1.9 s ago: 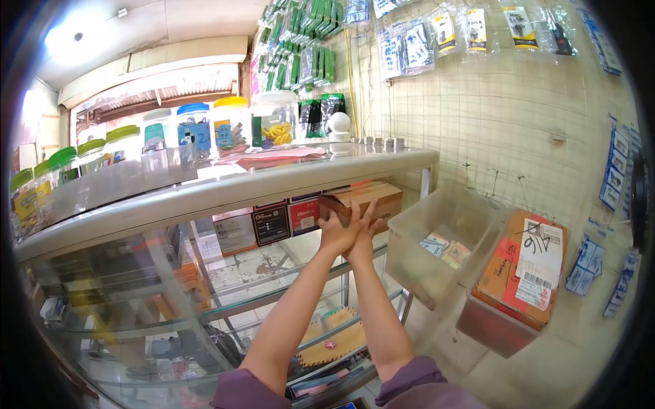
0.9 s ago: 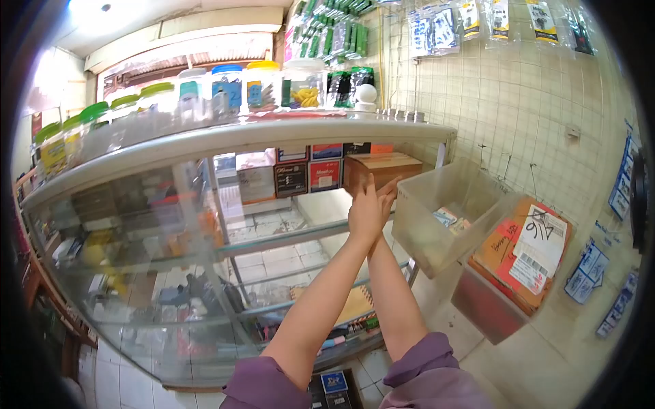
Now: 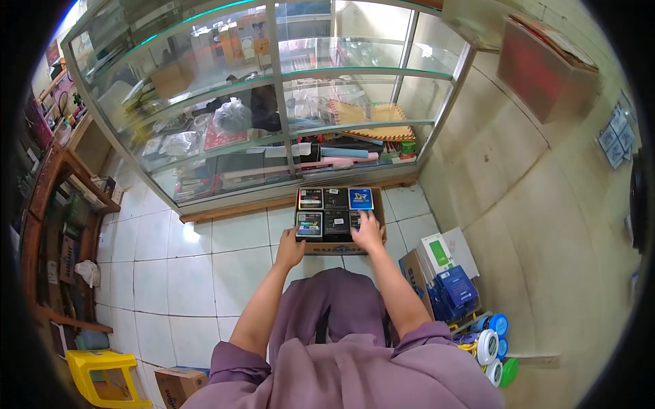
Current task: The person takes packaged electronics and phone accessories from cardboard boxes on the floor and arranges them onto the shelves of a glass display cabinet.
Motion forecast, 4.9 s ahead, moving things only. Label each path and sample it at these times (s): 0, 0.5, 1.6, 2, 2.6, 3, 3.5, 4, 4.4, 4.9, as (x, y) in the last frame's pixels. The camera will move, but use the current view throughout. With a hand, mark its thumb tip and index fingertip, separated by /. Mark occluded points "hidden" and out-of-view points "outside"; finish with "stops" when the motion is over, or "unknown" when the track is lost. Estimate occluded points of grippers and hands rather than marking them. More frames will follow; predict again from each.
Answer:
black Meetoo product box: (309, 224) (315, 217) (333, 149) outside outside outside outside stops
left hand: (303, 242)/(298, 227) (305, 226)/(310, 204) (321, 177)/(322, 128) (376, 4)/outside outside outside outside outside outside (334, 157)/(330, 126)
right hand: (352, 230)/(361, 210) (323, 232)/(321, 204) (350, 176)/(348, 124) (395, 29)/outside outside outside outside outside outside (363, 147)/(361, 125)

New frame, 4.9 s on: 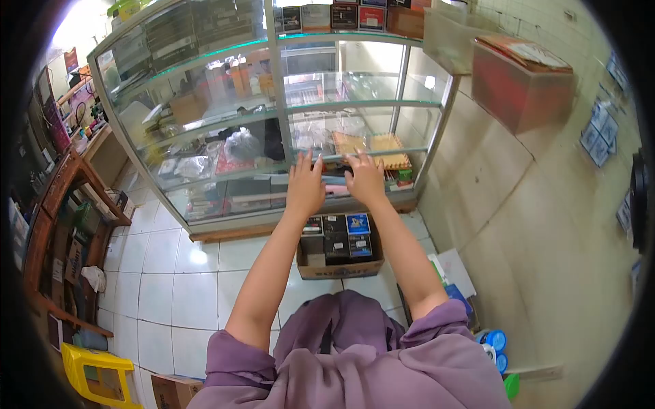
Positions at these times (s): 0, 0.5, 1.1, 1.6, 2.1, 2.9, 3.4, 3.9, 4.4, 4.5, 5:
black product box with green-edged label: (312, 226) (312, 226) (309, 223) (308, 244) (309, 165) outside outside outside stops
left hand: (322, 184)/(319, 156) (311, 249)/(310, 229) (307, 232)/(307, 215) (303, 248)/(303, 228) (306, 193)/(313, 160) (322, 3)/outside outside (321, 1)/outside (333, 25)/(327, 7) (338, 23)/(330, 6) (342, 156)/(340, 126)
right hand: (349, 175)/(347, 155) (350, 243)/(350, 225) (316, 236)/(315, 218) (313, 254)/(309, 226) (328, 205)/(325, 161) (335, 14)/outside outside (333, 13)/outside (342, 26)/(344, 10) (345, 27)/(349, 15) (367, 158)/(371, 136)

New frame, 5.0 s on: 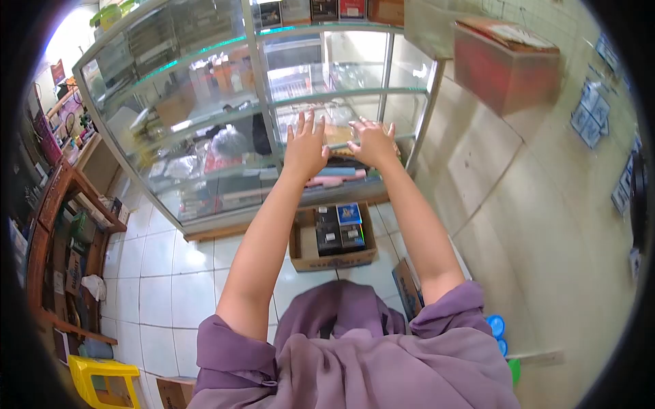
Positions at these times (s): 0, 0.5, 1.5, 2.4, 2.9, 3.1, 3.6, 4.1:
black product box with white sticker: (329, 239) (329, 239) (324, 241) (319, 80) outside outside outside outside
left hand: (325, 147)/(321, 118) (320, 235)/(320, 210) (317, 248)/(318, 227) (308, 108)/(317, 58) (311, 17)/outside (307, 15)/outside (291, 11)/outside (279, 2)/outside
right hand: (351, 147)/(353, 125) (354, 243)/(353, 220) (330, 245)/(326, 228) (332, 114)/(332, 57) (320, 19)/outside (308, 1)/outside outside outside

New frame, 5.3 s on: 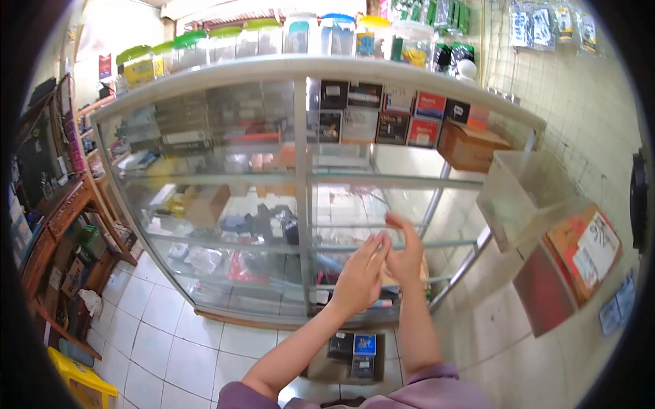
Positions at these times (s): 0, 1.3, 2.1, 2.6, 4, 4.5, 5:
black OG Plus box: (362, 366) (362, 367) (386, 336) (418, 157) (422, 145) stops
left hand: (374, 271)/(384, 239) (353, 365)/(347, 366) (349, 351)/(352, 331) (380, 174)/(375, 154) (369, 298)/(372, 275) (317, 391)/(316, 379) (356, 350)/(358, 355)
right hand: (386, 235)/(390, 217) (362, 371)/(370, 370) (373, 381)/(423, 353) (410, 195)/(446, 161) (406, 295)/(418, 279) (359, 393)/(369, 383) (367, 344)/(373, 338)

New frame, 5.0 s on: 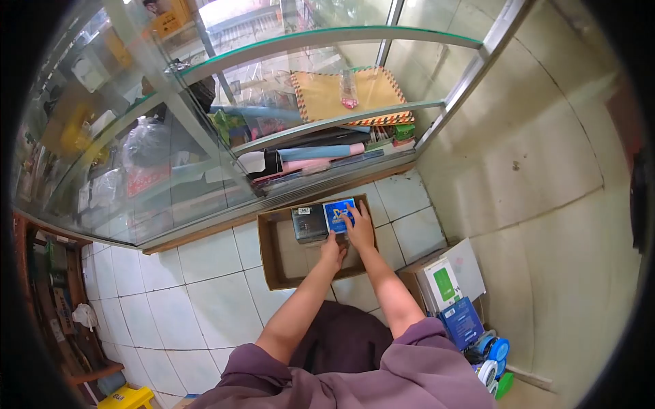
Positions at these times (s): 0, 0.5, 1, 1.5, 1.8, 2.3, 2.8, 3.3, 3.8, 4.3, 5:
blue LCD product box: (340, 216) (350, 246) (329, 323) hidden hidden hidden hidden hidden hidden hidden hidden
black OG box with white corner: (309, 223) (309, 223) (309, 223) (309, 223) (309, 223) (309, 223) (309, 223) (309, 223) (309, 223) (322, 237) (359, 114)
left hand: (332, 229)/(337, 234) (351, 237)/(339, 243) (266, 325)/(290, 281) unknown
right hand: (345, 216)/(351, 205) (355, 261)/(364, 241) (355, 348)/(363, 367) unknown

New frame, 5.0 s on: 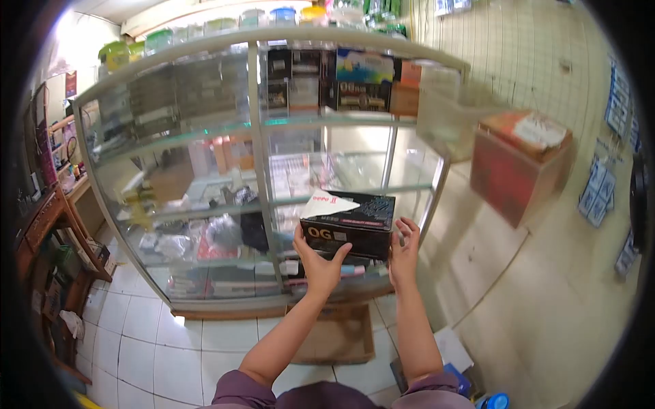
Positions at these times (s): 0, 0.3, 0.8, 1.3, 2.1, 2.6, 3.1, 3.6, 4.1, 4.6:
black OG box with white corner: (348, 225) (334, 98) (306, 92) (306, 92) hidden hidden hidden hidden hidden hidden
shallow open cardboard carton: (331, 333) (331, 333) (331, 333) (331, 333) (331, 333) (332, 340) (221, 367) (140, 402) outside (126, 398)
left hand: (346, 246)/(300, 225) (335, 110)/(282, 89) (307, 113)/(289, 85) (315, 103)/(298, 91) (262, 333)/(259, 321) (288, 356)/(285, 347) (198, 405)/(185, 394) outside outside outside/(105, 406)
right hand: (393, 232)/(399, 217) (374, 109)/(377, 99) (333, 95)/(341, 75) (333, 100)/(333, 95) (366, 344)/(371, 336) (370, 347)/(371, 337) (259, 351)/(250, 341) (159, 374)/(151, 367) (158, 387)/(151, 377) (160, 359)/(162, 338)

